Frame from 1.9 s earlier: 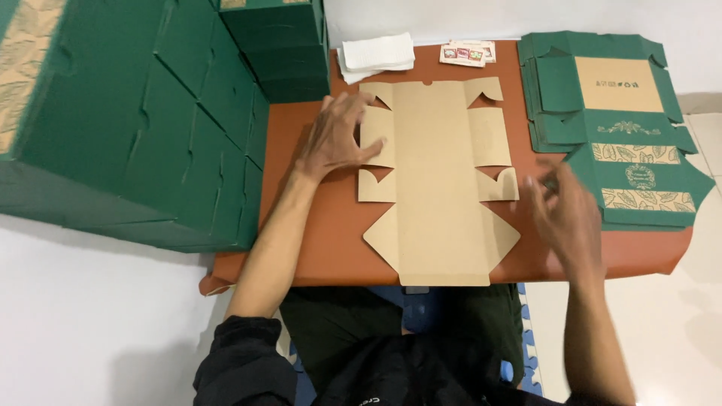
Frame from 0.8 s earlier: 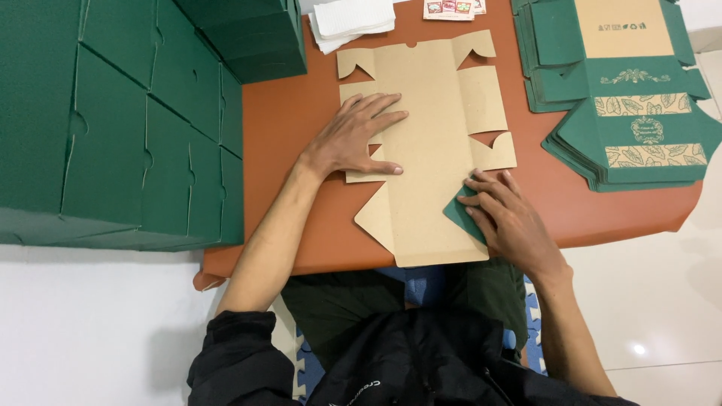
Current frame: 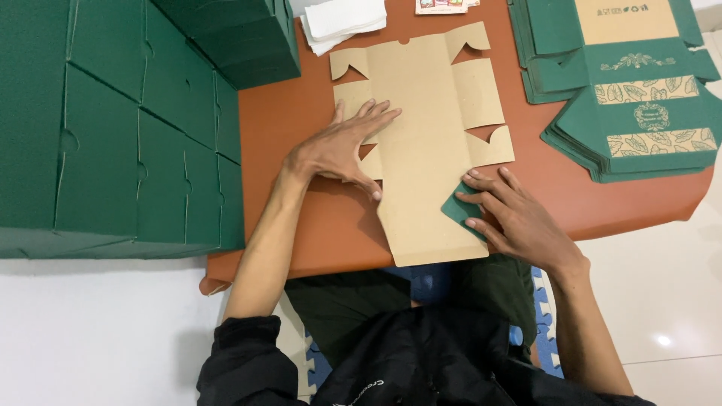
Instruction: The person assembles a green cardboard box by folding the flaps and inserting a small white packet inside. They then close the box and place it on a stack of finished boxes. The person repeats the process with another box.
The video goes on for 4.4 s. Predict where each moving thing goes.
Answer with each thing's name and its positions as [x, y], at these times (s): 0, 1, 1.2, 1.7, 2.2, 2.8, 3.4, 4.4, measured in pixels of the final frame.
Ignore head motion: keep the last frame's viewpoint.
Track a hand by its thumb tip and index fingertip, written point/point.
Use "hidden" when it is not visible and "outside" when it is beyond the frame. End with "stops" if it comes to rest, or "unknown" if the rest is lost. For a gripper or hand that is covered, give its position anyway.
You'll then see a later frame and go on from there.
left hand: [383, 207]/[400, 112] [395, 239]/[431, 140] [396, 239]/[430, 142] [394, 197]/[393, 192] [380, 209]/[403, 184] [418, 255]/[450, 174] [415, 262]/[453, 167] [436, 197]/[448, 158]
right hand: [463, 223]/[458, 201] [452, 228]/[419, 208] [444, 230]/[423, 206] [500, 207]/[481, 206] [451, 260]/[465, 222] [438, 246]/[470, 223] [453, 251]/[463, 219] [475, 189]/[506, 150]

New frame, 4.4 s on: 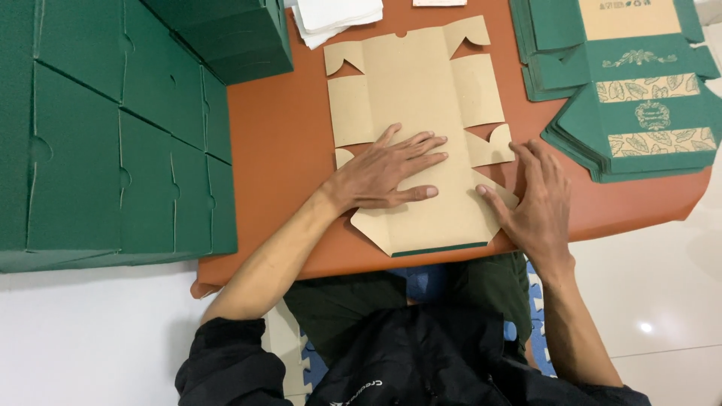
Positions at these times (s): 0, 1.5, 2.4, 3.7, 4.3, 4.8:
green and tan cardboard box blank: [420, 140] [419, 143] [417, 140] [418, 144] [436, 145] [417, 138]
left hand: [438, 197]/[449, 157] [395, 128]/[394, 130] [382, 155]/[383, 134] [384, 155]/[377, 156] [350, 123]/[368, 116] [376, 125]/[356, 95]
right hand: [476, 189]/[509, 149] [457, 179]/[421, 163] [457, 175]/[430, 157] [467, 259]/[450, 248] [506, 85]/[520, 78] [426, 77]/[425, 59]

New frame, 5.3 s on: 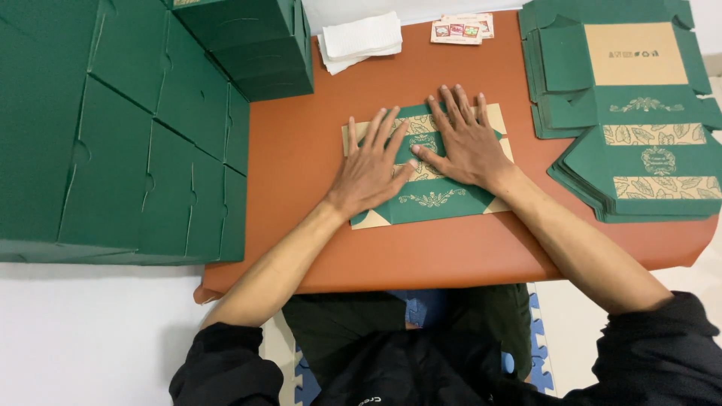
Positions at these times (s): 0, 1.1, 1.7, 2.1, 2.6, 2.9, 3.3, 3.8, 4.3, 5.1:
green and tan cardboard box blank: [429, 166] [428, 162] [423, 137] [422, 128] [416, 127] [417, 131] [417, 144] [418, 141] [435, 172] [441, 202]
left hand: [411, 163]/[409, 124] [410, 178]/[391, 108] [404, 167]/[383, 81] [393, 148]/[364, 69] [382, 132]/[370, 103] [363, 162]/[393, 147] [367, 171]/[392, 166] [423, 178]/[422, 130] [424, 198]/[442, 172] [423, 238]/[445, 214]
right hand: [412, 149]/[428, 100] [437, 181]/[434, 106] [434, 154]/[447, 68] [444, 120]/[471, 59] [455, 119]/[465, 100] [489, 113]/[447, 139] [443, 148]/[438, 151] [420, 149]/[426, 143] [436, 136]/[438, 129] [427, 159]/[420, 147]

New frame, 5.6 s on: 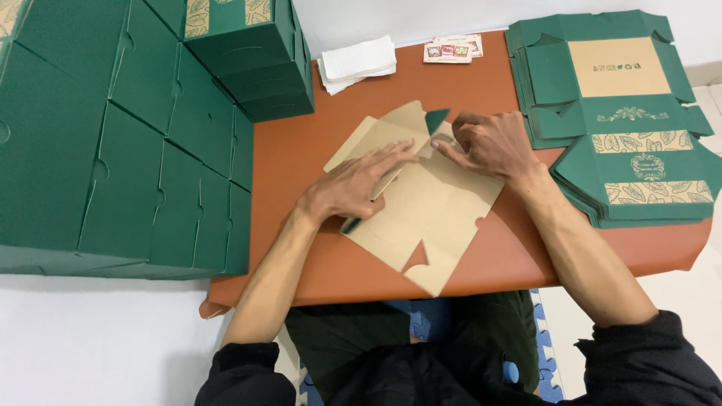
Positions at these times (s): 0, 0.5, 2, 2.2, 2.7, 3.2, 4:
green and tan cardboard box blank: [415, 194] [415, 198] [418, 180] [416, 180] stops
left hand: [380, 204]/[417, 163] [378, 172]/[394, 148] [421, 221]/[434, 184] [420, 221]/[433, 184] [420, 222]/[430, 184] [408, 193]/[377, 197] [397, 200]/[384, 217]
right hand: [435, 143]/[472, 151] [430, 156]/[434, 141] [475, 91]/[474, 88] [481, 169]/[496, 160] [480, 246]/[497, 222] [451, 251]/[440, 250] [446, 259]/[439, 255]

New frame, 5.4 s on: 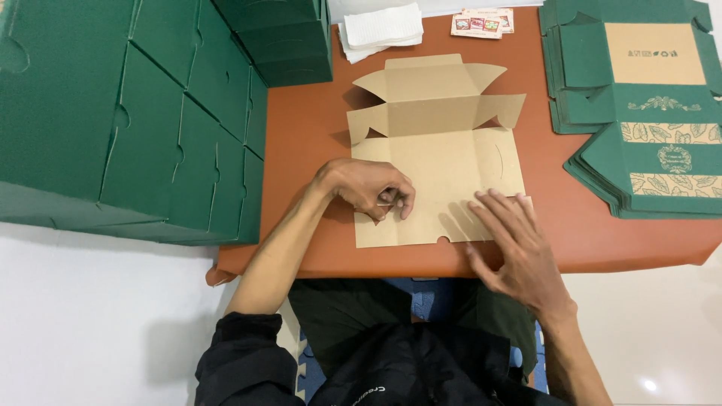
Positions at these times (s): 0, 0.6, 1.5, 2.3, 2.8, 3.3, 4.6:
green and tan cardboard box blank: [435, 156] [437, 156] [435, 141] [435, 141] [434, 159] [435, 153] [431, 154]
left hand: [378, 218]/[401, 219] [404, 239]/[414, 206] [403, 182]/[421, 167] [411, 194]/[419, 171] [417, 198]/[432, 155] [412, 218]/[437, 154] [389, 129]/[383, 142]
right hand: [472, 248]/[467, 205] [450, 241]/[449, 210] [441, 192]/[435, 161] [435, 206]/[432, 168] [469, 234]/[458, 195] [496, 144]/[491, 123] [457, 189]/[449, 165]

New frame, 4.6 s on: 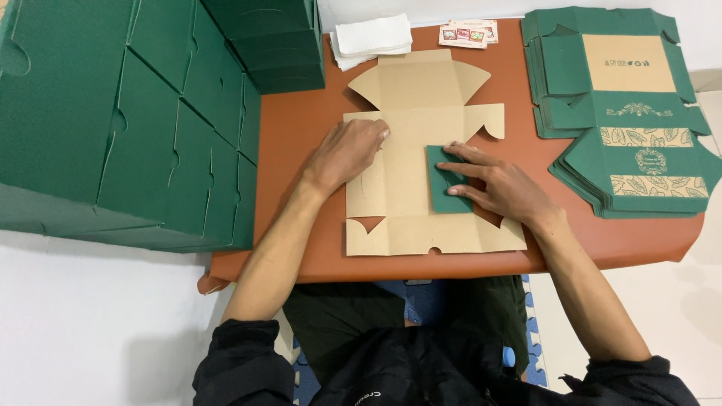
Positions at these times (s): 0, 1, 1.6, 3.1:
green and tan cardboard box blank: [423, 158] [426, 158] [426, 160] [473, 161]
left hand: [382, 134]/[377, 147] [406, 194]/[417, 167] [409, 212]/[428, 175] [386, 142]/[403, 131]
right hand: [450, 192]/[441, 169] [441, 207]/[436, 165] [483, 126]/[486, 103] [514, 203]/[518, 159]

